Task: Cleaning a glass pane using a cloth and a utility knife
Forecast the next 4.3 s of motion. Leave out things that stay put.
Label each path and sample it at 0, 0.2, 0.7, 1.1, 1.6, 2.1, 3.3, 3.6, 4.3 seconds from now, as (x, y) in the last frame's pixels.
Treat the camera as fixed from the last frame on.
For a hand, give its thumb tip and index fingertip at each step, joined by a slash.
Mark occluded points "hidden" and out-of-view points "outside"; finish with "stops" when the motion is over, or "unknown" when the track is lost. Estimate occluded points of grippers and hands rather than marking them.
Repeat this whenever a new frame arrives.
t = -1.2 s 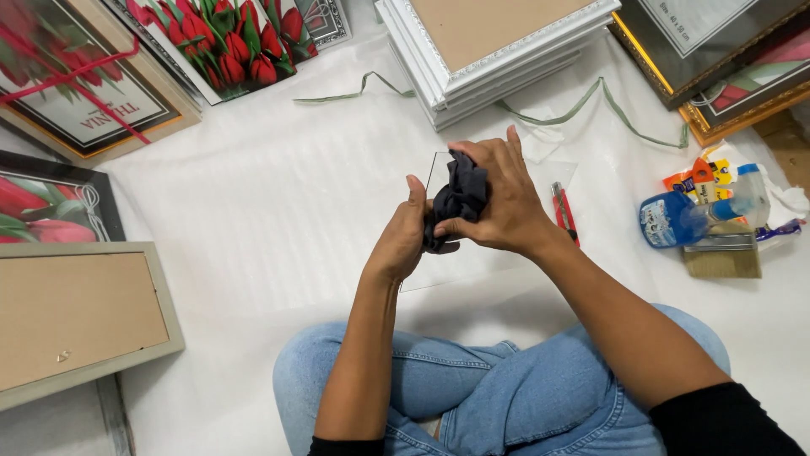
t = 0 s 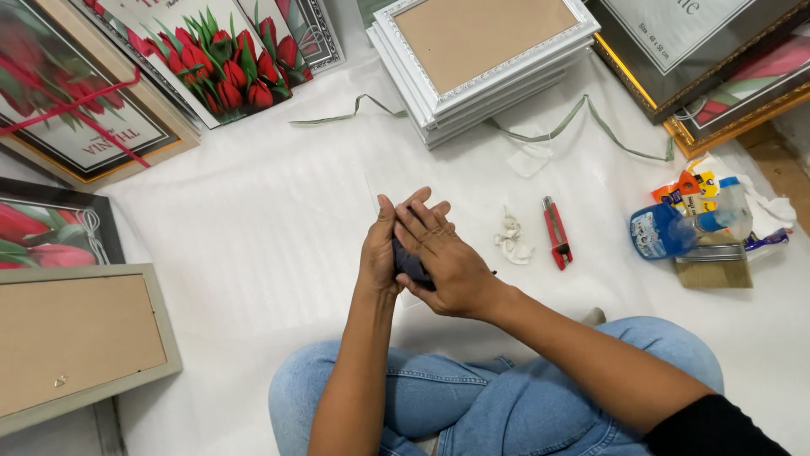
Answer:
clear glass pane: (453, 234) (457, 240) (466, 244) (464, 246) (457, 239) (449, 230) (488, 228) (460, 214) (507, 169)
dark cloth: (410, 257) (470, 197) (427, 254) (457, 227) (472, 211) (488, 196) (449, 231) (520, 171) (580, 174)
left hand: (372, 196)/(423, 189) (367, 198)/(421, 192) (390, 210)/(438, 210) (384, 218)/(431, 228) (380, 213)/(424, 212) (355, 202)/(406, 189) (422, 200)/(455, 211) (373, 183)/(424, 182) (316, 172)/(279, 140)
right hand: (402, 268)/(400, 213) (462, 199)/(475, 148) (418, 257)/(421, 203) (444, 236)/(461, 183) (454, 218)/(475, 170) (471, 194)/(495, 147) (440, 224)/(455, 174) (509, 163)/(535, 121) (549, 171)/(547, 148)

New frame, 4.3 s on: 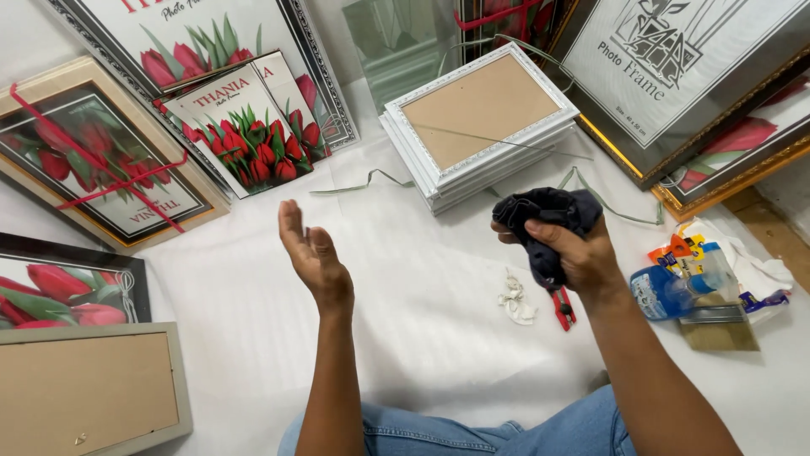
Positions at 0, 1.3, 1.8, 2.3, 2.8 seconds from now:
clear glass pane: (487, 222) (469, 275) (463, 285) (383, 264) (391, 261)
dark cloth: (547, 225) (508, 234) (522, 225) (586, 251) (565, 262)
left hand: (320, 225)/(291, 199) (406, 234)/(466, 241) (433, 270)/(459, 247) (330, 240)/(335, 224) (333, 234)/(347, 228)
right hand: (523, 223)/(521, 204) (491, 222)/(513, 180) (516, 203)/(531, 167) (581, 232)/(598, 224) (469, 249)/(448, 254)

